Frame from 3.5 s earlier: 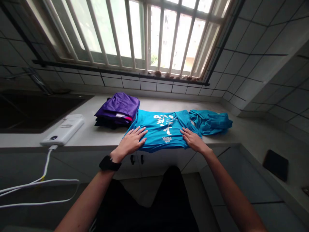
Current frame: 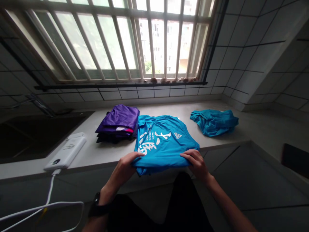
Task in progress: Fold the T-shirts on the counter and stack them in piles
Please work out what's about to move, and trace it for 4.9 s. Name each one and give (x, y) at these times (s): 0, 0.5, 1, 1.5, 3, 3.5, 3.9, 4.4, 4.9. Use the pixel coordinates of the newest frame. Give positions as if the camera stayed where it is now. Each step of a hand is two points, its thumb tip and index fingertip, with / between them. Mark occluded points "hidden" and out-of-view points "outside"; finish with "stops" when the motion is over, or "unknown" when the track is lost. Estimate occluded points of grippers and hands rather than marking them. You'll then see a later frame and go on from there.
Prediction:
blue T-shirt with white print: (163, 143) (161, 132) (159, 134) (160, 131) (161, 136) (160, 139) (162, 136) (162, 134) (160, 137)
left hand: (137, 162)/(144, 157) (143, 113)/(141, 115) (144, 115)/(143, 117) (150, 126)/(151, 119) (163, 158)/(158, 141) (144, 159)/(153, 156) (149, 125)/(150, 115) (154, 138)/(152, 132) (157, 146)/(149, 138)
right hand: (188, 158)/(178, 155) (180, 116)/(179, 108) (157, 150)/(157, 149) (172, 125)/(171, 118) (170, 157)/(161, 146) (178, 157)/(165, 155) (172, 125)/(170, 116) (168, 138)/(167, 133) (170, 138)/(169, 131)

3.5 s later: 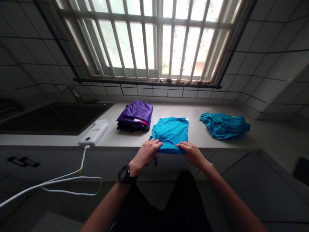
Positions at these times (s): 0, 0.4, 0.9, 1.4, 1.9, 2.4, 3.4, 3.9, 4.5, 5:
blue T-shirt with white print: (170, 134) (172, 131) (172, 131) (170, 133) (170, 133) (172, 128) (137, 86) (144, 109) (170, 141) (179, 145)
left hand: (155, 149)/(163, 148) (162, 120)/(164, 111) (164, 133)/(163, 128) (167, 140)/(160, 132) (165, 139)/(160, 131) (166, 125)/(163, 121) (131, 68)/(126, 65) (146, 112)/(143, 109) (161, 143)/(161, 142) (149, 144)/(147, 142)
right hand: (185, 152)/(173, 149) (183, 123)/(182, 115) (177, 135)/(177, 130) (179, 134)/(179, 129) (182, 134)/(181, 128) (185, 131)/(184, 127) (183, 133)/(182, 130) (182, 133)/(180, 130) (176, 137)/(176, 138) (208, 115)/(206, 119)

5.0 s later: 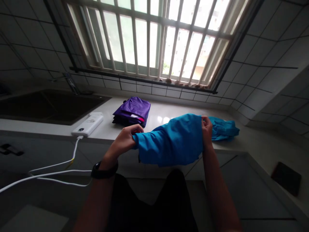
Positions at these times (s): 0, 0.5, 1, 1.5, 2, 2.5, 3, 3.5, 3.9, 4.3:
blue T-shirt with white print: (173, 142) (145, 168) (160, 155) (166, 133) (179, 64) (164, 131) (167, 139) (165, 144) (158, 146) (161, 140)
left hand: (144, 139)/(142, 136) (154, 146)/(158, 140) (146, 134)/(140, 135) unknown
right hand: (202, 116)/(200, 120) (159, 153)/(157, 141) (184, 121)/(179, 120) (201, 85)/(197, 84) (235, 52)/(202, 58) (176, 118)/(175, 125) (178, 121)/(178, 130) (183, 119)/(184, 118) (166, 137)/(168, 136) (186, 113)/(188, 115)

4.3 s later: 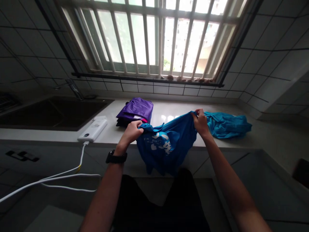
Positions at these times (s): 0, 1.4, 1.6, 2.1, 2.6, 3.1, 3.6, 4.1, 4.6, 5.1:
blue T-shirt with white print: (167, 142) (171, 127) (173, 130) (168, 139) (169, 139) (169, 136) (170, 137) (171, 137) stops
left hand: (144, 131)/(140, 133) (142, 83)/(141, 93) (142, 84)/(144, 90) (163, 127)/(162, 126) (137, 113)/(139, 112) (119, 99)/(112, 100) (167, 122)/(167, 119) (166, 123)/(166, 118) (167, 120)/(164, 115) (150, 136)/(149, 140)
right hand: (191, 111)/(193, 113) (189, 89)/(187, 91) (184, 103)/(182, 96) (174, 127)/(175, 123) (176, 122)/(176, 117) (179, 119)/(178, 114) (180, 119)/(179, 115) (180, 117)/(178, 113) (181, 119)/(183, 116) (185, 115)/(185, 112)

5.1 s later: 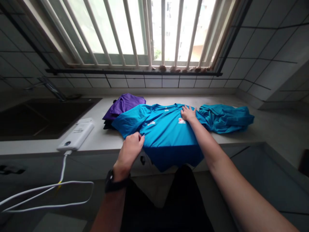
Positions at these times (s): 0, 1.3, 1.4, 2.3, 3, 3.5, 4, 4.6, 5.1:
left hand: (143, 137)/(142, 141) (133, 144)/(133, 143) (143, 133)/(145, 127) (159, 121)/(158, 116) stops
right hand: (182, 110)/(182, 107) (172, 118)/(172, 114) (172, 118)/(172, 114) (175, 116)/(172, 113) (188, 116)/(187, 110) (206, 121)/(207, 123) (204, 121)/(206, 126) (196, 119)/(199, 116) (209, 116)/(213, 109)

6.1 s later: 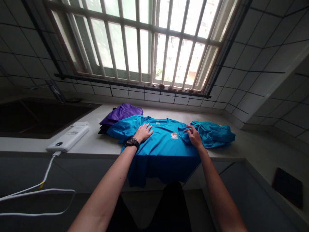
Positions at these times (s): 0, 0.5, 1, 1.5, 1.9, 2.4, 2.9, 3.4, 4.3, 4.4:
left hand: (151, 131)/(152, 126) (151, 131)/(152, 126) (148, 126)/(151, 123) (117, 133)/(111, 133) (136, 128)/(133, 133) (140, 139)/(141, 140) (151, 121)/(148, 116) (143, 140)/(142, 138) (139, 133)/(141, 135) (138, 130)/(140, 131)
right hand: (187, 130)/(184, 127) (180, 135)/(179, 131) (181, 136)/(180, 132) (180, 136)/(179, 132) (180, 136)/(179, 132) (180, 136)/(179, 132) (180, 136)/(179, 131) (180, 133)/(180, 129) (147, 130)/(141, 127) (146, 127)/(141, 127)

